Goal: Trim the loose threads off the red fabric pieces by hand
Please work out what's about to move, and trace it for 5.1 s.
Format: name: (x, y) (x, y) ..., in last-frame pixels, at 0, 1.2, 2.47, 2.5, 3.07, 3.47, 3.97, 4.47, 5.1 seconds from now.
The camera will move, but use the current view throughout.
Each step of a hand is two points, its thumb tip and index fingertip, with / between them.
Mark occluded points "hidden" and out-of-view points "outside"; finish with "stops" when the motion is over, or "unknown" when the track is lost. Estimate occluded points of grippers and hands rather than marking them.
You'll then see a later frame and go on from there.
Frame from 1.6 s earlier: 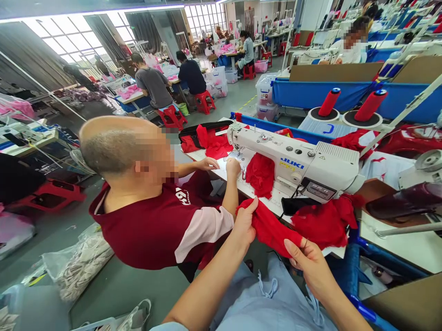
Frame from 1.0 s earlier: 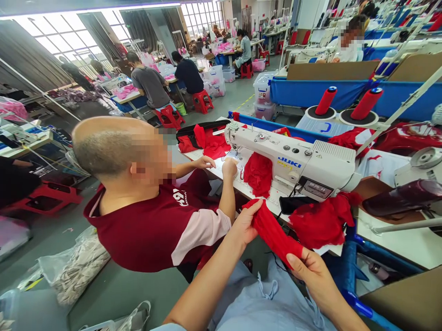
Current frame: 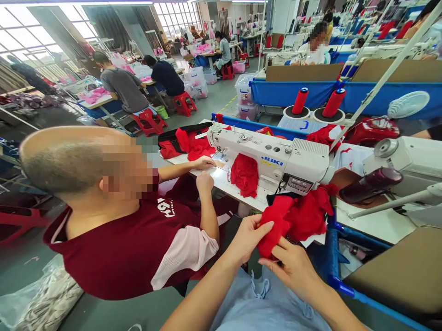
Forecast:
red sheer fabric piece: (274, 227) (278, 237) (278, 232) (278, 232) (275, 250) (268, 261) (268, 264) stops
left hand: (274, 219)/(278, 225) (257, 205)/(259, 213) (258, 217)/(255, 212) (257, 217)/(255, 212) (270, 223)/(271, 231) (277, 226)/(272, 229) (285, 232)/(280, 234) (281, 234)/(280, 237) (281, 235)/(279, 236)
right hand: (261, 257)/(269, 268) (304, 221)/(285, 218) (289, 223)/(288, 220) (288, 224)/(286, 219) (286, 228)/(284, 225) (306, 233)/(297, 222) (301, 248)/(281, 227) (305, 249)/(281, 231) (301, 250)/(280, 230)

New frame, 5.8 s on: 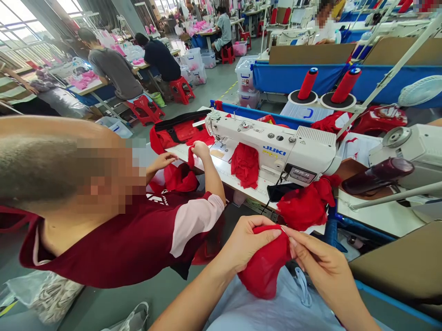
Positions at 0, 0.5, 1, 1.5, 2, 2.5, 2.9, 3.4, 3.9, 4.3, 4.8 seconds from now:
red sheer fabric piece: (265, 261) (265, 263) (263, 255) (263, 256) (265, 258) (265, 257) (263, 256) (264, 248) (263, 253) stops
left hand: (285, 231)/(280, 234) (283, 233)/(277, 236) (278, 227)/(277, 227) (281, 232)/(280, 227) (282, 235)/(276, 236) (281, 234)/(280, 235) (277, 235)/(279, 234) stops
right hand: (292, 242)/(279, 227) (288, 240)/(279, 229) (296, 240)/(282, 222) (288, 228)/(287, 237) (291, 232)/(288, 236) (307, 252)/(283, 232) (304, 248)/(280, 233) (300, 247)/(278, 228) (300, 250)/(278, 231) (294, 246)/(277, 225) (297, 250)/(278, 228)

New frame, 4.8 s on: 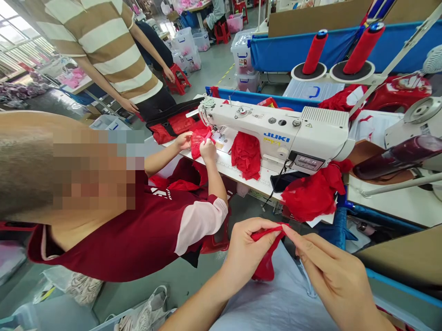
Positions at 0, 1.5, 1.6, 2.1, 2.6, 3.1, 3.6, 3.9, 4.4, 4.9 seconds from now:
left hand: (280, 231)/(286, 229) (281, 230)/(282, 232) (281, 230)/(282, 231) (281, 230)/(284, 232) (279, 230)/(281, 231) (285, 232)/(284, 234) (282, 230)/(277, 229) (283, 227)/(279, 226) stops
right hand: (304, 248)/(282, 225) (296, 241)/(278, 222) (297, 243)/(279, 224) (298, 243)/(279, 223) (301, 246)/(279, 225) (290, 234)/(283, 224) (292, 220)/(292, 226) (292, 221)/(290, 222) (303, 237)/(281, 221) (302, 238)/(280, 222)

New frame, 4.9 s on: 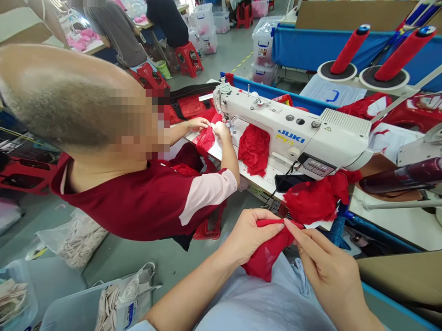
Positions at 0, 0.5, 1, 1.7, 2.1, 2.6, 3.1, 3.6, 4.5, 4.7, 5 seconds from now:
right hand: (306, 241)/(285, 222) (305, 241)/(282, 221) (299, 237)/(279, 220) (301, 236)/(281, 217) (295, 234)/(284, 218) (292, 230)/(282, 218) (301, 239)/(282, 222) (296, 240)/(281, 223) (301, 242)/(282, 225) (297, 243)/(281, 225) (297, 244)/(281, 224)

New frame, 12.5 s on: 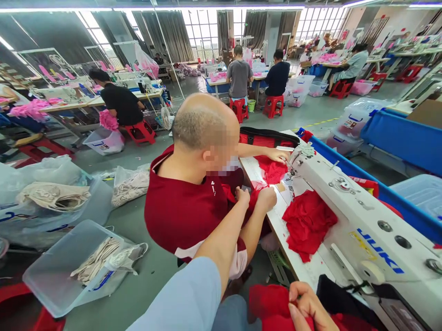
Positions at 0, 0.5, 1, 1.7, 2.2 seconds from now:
red sheer fabric piece: hidden (278, 241) (271, 216) (274, 219) (314, 281)
red lace garment: hidden hidden (262, 190) (265, 194) (272, 186)

